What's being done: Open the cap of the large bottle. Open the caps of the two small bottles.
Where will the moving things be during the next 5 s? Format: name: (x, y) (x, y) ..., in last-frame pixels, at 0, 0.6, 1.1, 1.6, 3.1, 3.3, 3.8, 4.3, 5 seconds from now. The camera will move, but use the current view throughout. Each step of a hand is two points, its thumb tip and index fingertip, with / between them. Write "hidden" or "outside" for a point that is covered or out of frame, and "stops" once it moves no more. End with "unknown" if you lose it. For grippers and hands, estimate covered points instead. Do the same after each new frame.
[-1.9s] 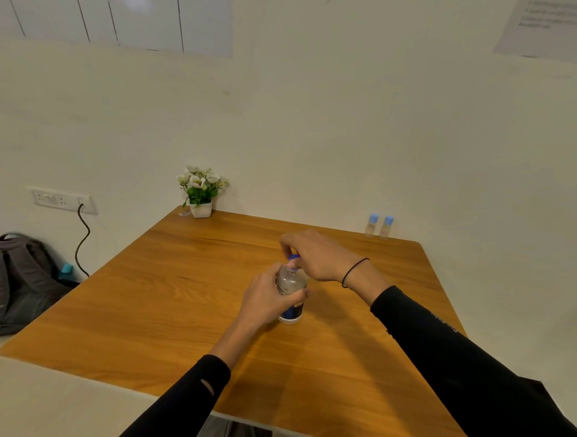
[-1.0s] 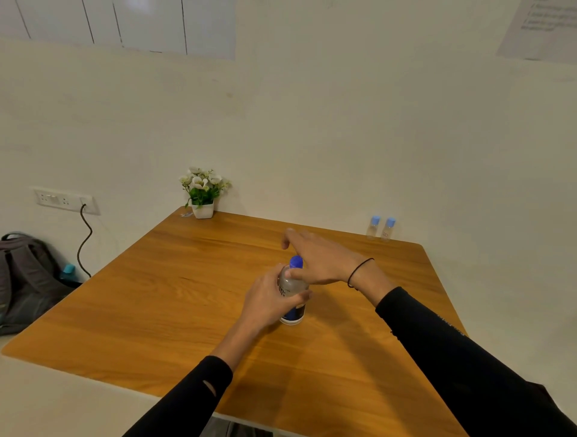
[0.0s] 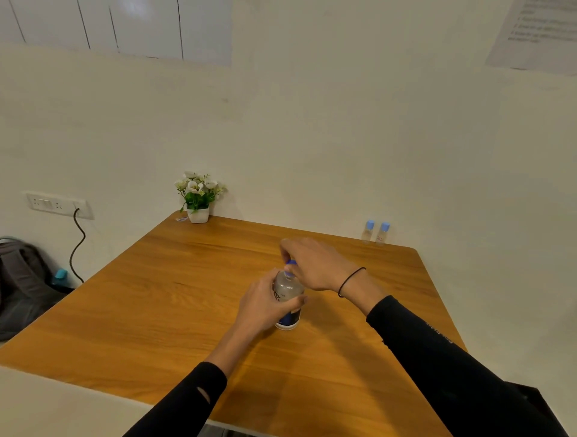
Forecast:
dark blue bottle cap: (291, 264) (291, 265) (289, 264) (289, 266) (323, 296) stops
small clear bottle: (367, 234) (367, 234) (367, 234) (367, 234) (367, 234) (367, 234) (331, 230) (287, 222) (272, 241)
small light blue cap: (370, 224) (370, 224) (370, 224) (370, 224) (370, 224) (370, 224) (340, 218) (296, 208) (284, 228)
left hand: (309, 296)/(294, 279) (310, 296)/(290, 281) (312, 297)/(295, 277) (309, 298)/(294, 282) (278, 257)/(285, 251) (275, 258)/(283, 252) (284, 243)/(283, 231) (287, 233)/(281, 214) (276, 250)/(273, 231)
right hand: (286, 266)/(288, 261) (275, 267)/(289, 253) (286, 267)/(290, 262) (287, 270)/(286, 264) (355, 236)/(371, 234) (356, 230)/(380, 230) (331, 224)/(336, 228) (289, 212)/(294, 217) (277, 235)/(272, 225)

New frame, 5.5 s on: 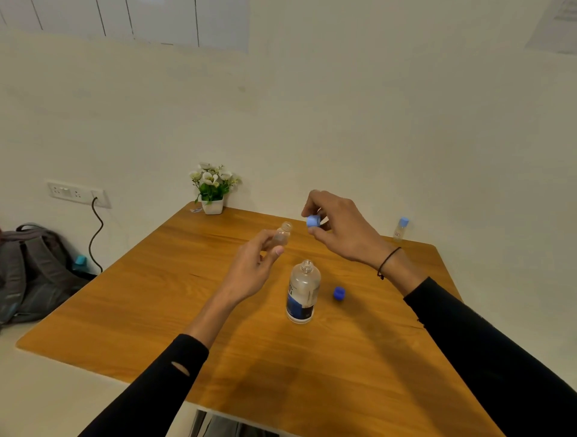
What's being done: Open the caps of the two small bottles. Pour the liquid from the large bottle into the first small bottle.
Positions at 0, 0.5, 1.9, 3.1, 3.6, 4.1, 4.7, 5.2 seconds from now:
small clear bottle: (280, 237) (275, 259) (277, 268) stops
small light blue cap: (312, 221) (341, 258) (343, 274) stops
small clear bottle: (399, 232) (399, 232) (393, 232) (300, 246) (298, 248) (275, 272) (268, 313) (267, 305)
small light blue cap: (404, 222) (404, 222) (398, 220) (312, 233) (308, 237) (353, 263) (349, 325) (349, 328)
left hand: (283, 247)/(283, 236) (280, 270)/(278, 258) (278, 244)/(283, 229) (304, 250)/(304, 233) (301, 253)/(299, 234) (280, 286)/(274, 268) (275, 326)/(270, 306) (272, 315)/(267, 292)
right hand: (311, 227)/(308, 219) (340, 261)/(343, 253) (392, 225)/(399, 232) (309, 250)/(298, 222) (291, 248)/(293, 221) (347, 262)/(351, 259) (340, 325)/(354, 309) (287, 292)/(314, 264)

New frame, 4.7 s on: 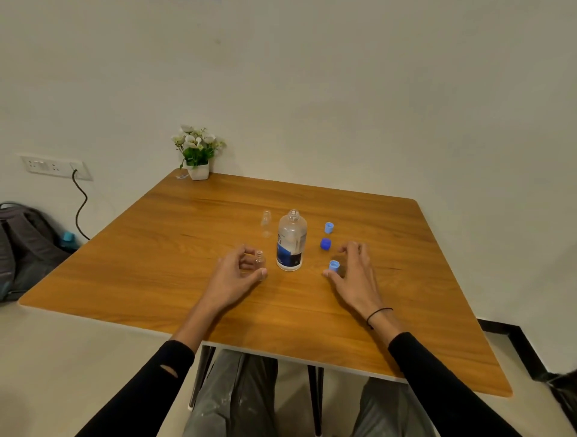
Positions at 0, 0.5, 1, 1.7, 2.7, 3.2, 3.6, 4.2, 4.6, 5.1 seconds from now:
small clear bottle: (259, 262) (255, 253) (253, 249) (251, 252) (260, 257) (261, 256) (262, 256) (262, 256) (262, 246) (254, 242)
left hand: (266, 272)/(260, 255) (262, 260)/(256, 240) (260, 256)/(253, 235) (261, 258)/(255, 237) (272, 261)/(264, 240) (272, 261)/(264, 239) (273, 260)/(265, 239) (274, 259)/(268, 238) (270, 248)/(264, 228) (261, 246)/(254, 227)
right hand: (325, 269)/(338, 253) (275, 240)/(299, 213) (275, 254)/(272, 223) (289, 255)/(275, 226) (302, 255)/(284, 230) (304, 253)/(286, 228) (304, 252)/(285, 228) (307, 250)/(288, 227) (289, 253)/(286, 221) (273, 238)/(295, 211)

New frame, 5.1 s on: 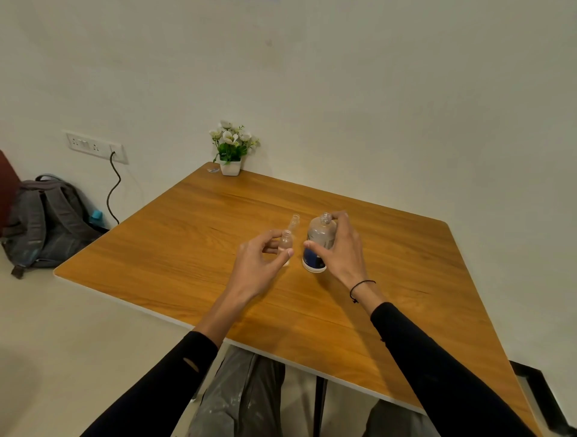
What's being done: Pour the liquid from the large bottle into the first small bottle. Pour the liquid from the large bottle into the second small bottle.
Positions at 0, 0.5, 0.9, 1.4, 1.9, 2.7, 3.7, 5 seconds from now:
large clear bottle with blue label: (319, 243) (319, 243) (319, 243) (319, 243) (319, 243) (319, 243) (316, 232) (318, 238)
small clear bottle: (294, 223) (294, 223) (294, 223) (294, 223) (294, 223) (293, 225) (285, 230) (285, 244)
small clear bottle: (286, 245) (298, 252) (318, 267) (372, 291) (380, 283) stops
small light blue cap: hidden hidden (364, 282) (408, 283) (417, 291) (408, 288) stops
left hand: (291, 250)/(286, 230) (300, 256)/(296, 236) (318, 269)/(313, 249) (366, 296)/(367, 278) (382, 300)/(371, 265) (301, 232)/(289, 210) (295, 231)/(292, 216) (297, 244)/(294, 229)
right hand: (303, 243)/(328, 219) (328, 265)/(344, 241) (358, 281)/(354, 282) (399, 278)/(395, 279) (399, 290)/(414, 263) (363, 238)/(356, 222) (312, 244)/(312, 210) (316, 252)/(307, 218)

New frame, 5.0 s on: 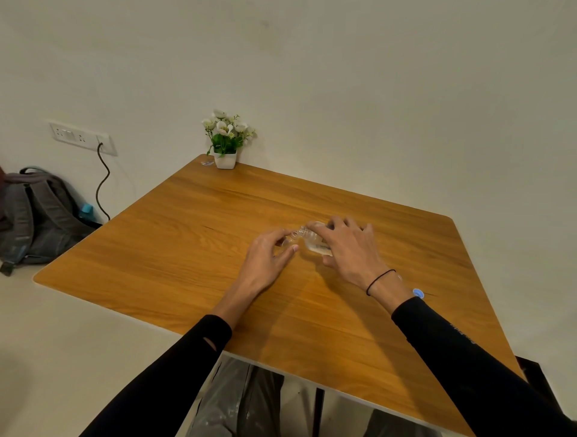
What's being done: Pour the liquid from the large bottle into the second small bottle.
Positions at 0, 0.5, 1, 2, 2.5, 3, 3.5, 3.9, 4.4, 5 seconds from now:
small clear bottle: (285, 245) (285, 246) (286, 247) (287, 246) (287, 244) (288, 244) (288, 244) (288, 234) (286, 234) (284, 236)
left hand: (297, 245)/(295, 229) (297, 247)/(294, 233) (297, 248)/(294, 232) (300, 247)/(294, 230) (300, 245)/(295, 229) (300, 245)/(295, 228) (299, 244)/(294, 228) (297, 235)/(292, 220) (293, 232)/(287, 218) (289, 235)/(284, 219)
right hand: (318, 254)/(309, 218) (320, 255)/(308, 219) (321, 253)/(308, 218) (323, 250)/(310, 217) (324, 247)/(311, 215) (326, 246)/(311, 215) (325, 247)/(311, 214) (313, 249)/(312, 211) (303, 242)/(326, 212) (362, 233)/(353, 220)

